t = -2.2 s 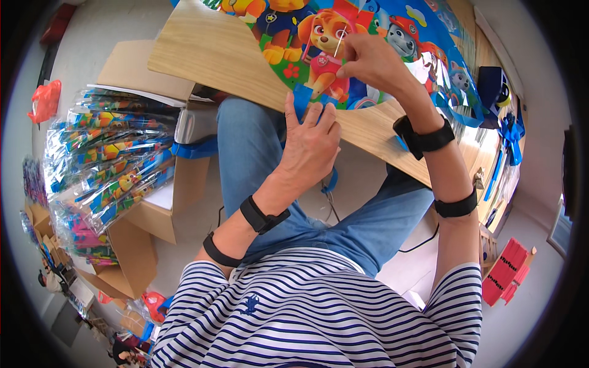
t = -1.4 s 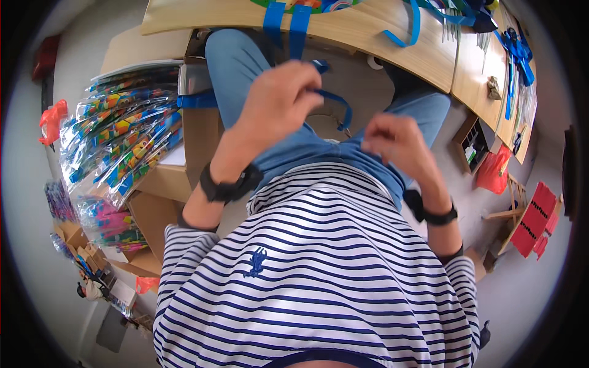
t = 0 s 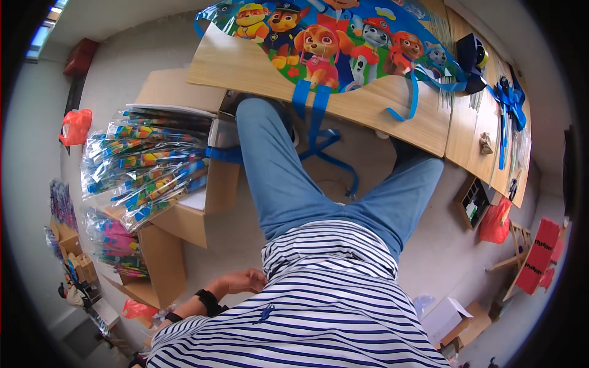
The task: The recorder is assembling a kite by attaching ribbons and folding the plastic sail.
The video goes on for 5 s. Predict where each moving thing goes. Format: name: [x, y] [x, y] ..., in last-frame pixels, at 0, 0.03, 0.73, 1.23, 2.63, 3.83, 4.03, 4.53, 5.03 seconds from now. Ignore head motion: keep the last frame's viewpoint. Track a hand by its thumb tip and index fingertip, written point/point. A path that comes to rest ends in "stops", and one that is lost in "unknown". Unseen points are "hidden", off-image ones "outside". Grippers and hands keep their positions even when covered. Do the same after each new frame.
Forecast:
left hand: [265, 286]/[268, 285] [265, 287]/[269, 286] [270, 296]/[273, 295] [270, 300]/[275, 299] [271, 266]/[276, 267] [369, 233]/[377, 228] [371, 230]/[377, 225] [375, 244]/[383, 237] [371, 243]/[378, 237]
right hand: [391, 280]/[385, 278] [391, 278]/[385, 276] [390, 250]/[384, 249] [389, 244]/[383, 243] [389, 249]/[384, 250] [399, 254]/[395, 249] [385, 228]/[372, 233] [399, 249]/[389, 273] [395, 270]/[387, 285]

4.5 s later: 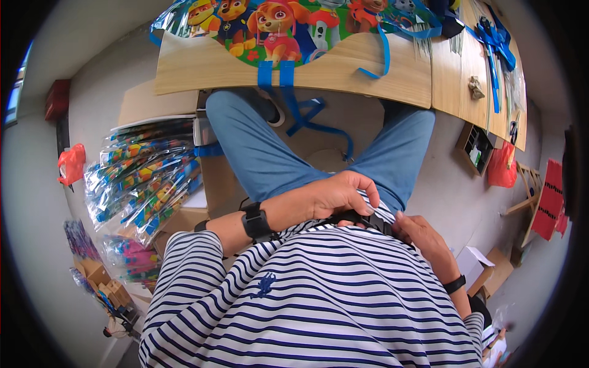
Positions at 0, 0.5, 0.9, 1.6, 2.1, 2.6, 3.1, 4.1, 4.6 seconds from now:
left hand: [368, 213]/[376, 204] [364, 212]/[371, 205] [362, 207]/[368, 200] [355, 197]/[358, 189] [358, 200]/[358, 192] [363, 226]/[370, 210] [373, 231]/[372, 220] stops
right hand: [397, 213]/[393, 237] [397, 234]/[392, 250] [394, 257]/[387, 248] [409, 225]/[409, 219] [385, 243]/[382, 235] [388, 239]/[389, 234] [386, 231]/[389, 227] [424, 220]/[429, 209] [442, 206]/[446, 203]

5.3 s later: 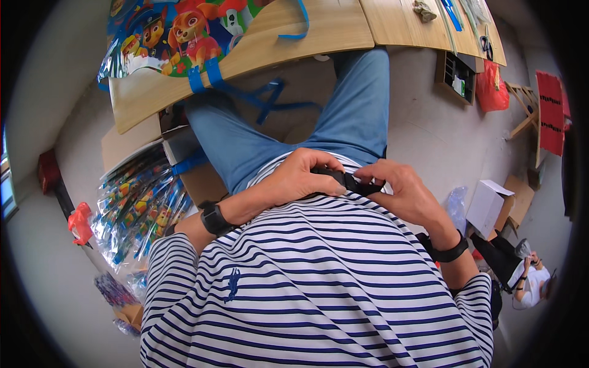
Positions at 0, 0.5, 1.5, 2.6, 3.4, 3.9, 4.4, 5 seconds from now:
left hand: [340, 191]/[345, 182] [349, 198]/[355, 183] [338, 184]/[342, 168] [335, 192]/[339, 174] [342, 189]/[347, 169] [352, 182]/[359, 175] [347, 184]/[354, 176] [339, 157]/[345, 149]
right hand: [375, 199]/[367, 179] [373, 207]/[370, 196] [375, 196]/[381, 184] [365, 189]/[356, 192] [364, 182]/[354, 180] [362, 180]/[354, 179] [359, 180]/[356, 183] [358, 177]/[361, 186]

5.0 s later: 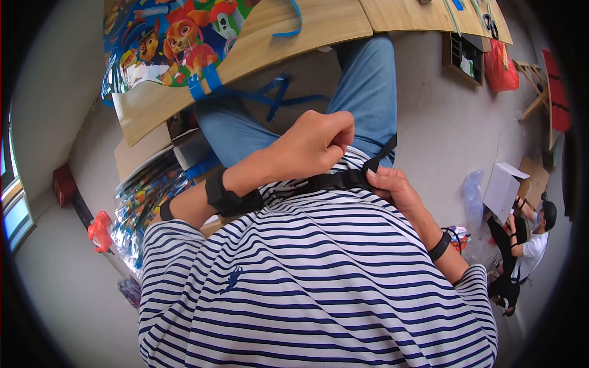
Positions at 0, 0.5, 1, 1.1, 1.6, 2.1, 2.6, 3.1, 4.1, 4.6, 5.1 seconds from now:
left hand: [344, 155]/[349, 146] [356, 179]/[364, 170] [351, 174]/[355, 166] [346, 172]/[349, 163] [350, 169]/[361, 156] [355, 177]/[367, 169] [355, 147]/[360, 139] [355, 165]/[370, 157] [373, 144]/[380, 138] [391, 153]/[398, 150] [398, 157]/[404, 152]
right hand: [365, 172]/[369, 181] [367, 172]/[365, 178] [366, 173]/[379, 183] [365, 174]/[379, 184] [365, 174]/[373, 183] [365, 172]/[371, 183] [365, 169]/[363, 170] [368, 176]/[370, 178] [375, 190]/[375, 186] [380, 190]/[380, 182] [384, 186]/[387, 166]

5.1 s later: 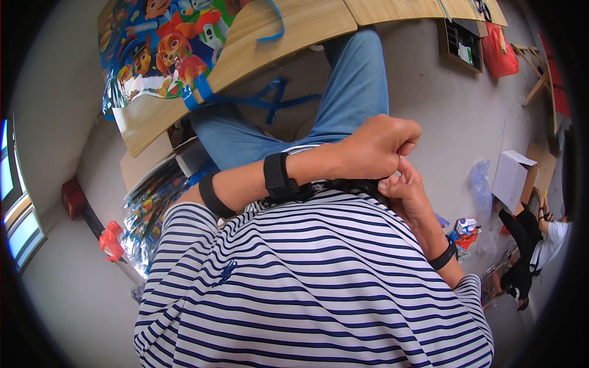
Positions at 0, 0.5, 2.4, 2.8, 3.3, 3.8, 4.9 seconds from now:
left hand: [390, 152]/[395, 147] [380, 154]/[381, 147] [370, 152]/[377, 144] [370, 152]/[377, 146] [368, 153]/[375, 144] [363, 160]/[372, 154] [374, 182]/[371, 171]
right hand: [378, 183]/[381, 163] [371, 178]/[372, 174] [373, 170]/[368, 161] [378, 161]/[377, 155] [385, 144]/[386, 151] [398, 140]/[399, 149] [419, 118]/[423, 132]

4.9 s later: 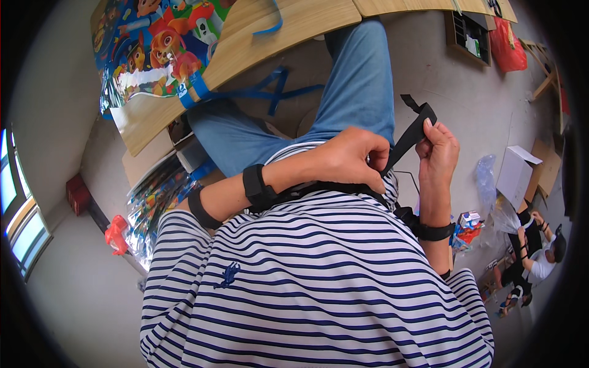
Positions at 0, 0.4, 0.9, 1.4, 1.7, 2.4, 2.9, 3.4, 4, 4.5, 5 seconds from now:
blue cartoon-print kite with ribbon tails: [161, 24] [161, 24] [161, 24] [161, 24] [161, 24] [173, 31] [204, 37] [226, 69] [191, 86] [153, 132] [150, 137]
left hand: [377, 185]/[375, 173] [376, 192]/[375, 178] [372, 200]/[373, 191] [372, 205]/[371, 197] [310, 146]/[312, 129] [212, 109]/[189, 95] [141, 78]/[126, 72] [145, 54]/[142, 56] [93, 76]/[89, 77] [42, 154]/[26, 156] unknown
right hand: [427, 117]/[430, 132] [427, 128]/[433, 143] [419, 163]/[427, 171] [414, 165]/[418, 173] [422, 125]/[430, 132] [238, 70]/[222, 51] [182, 18]/[168, 4] [204, 57]/[181, 42] [122, 73]/[120, 62] [75, 144]/[71, 140] [77, 166]/[74, 161]

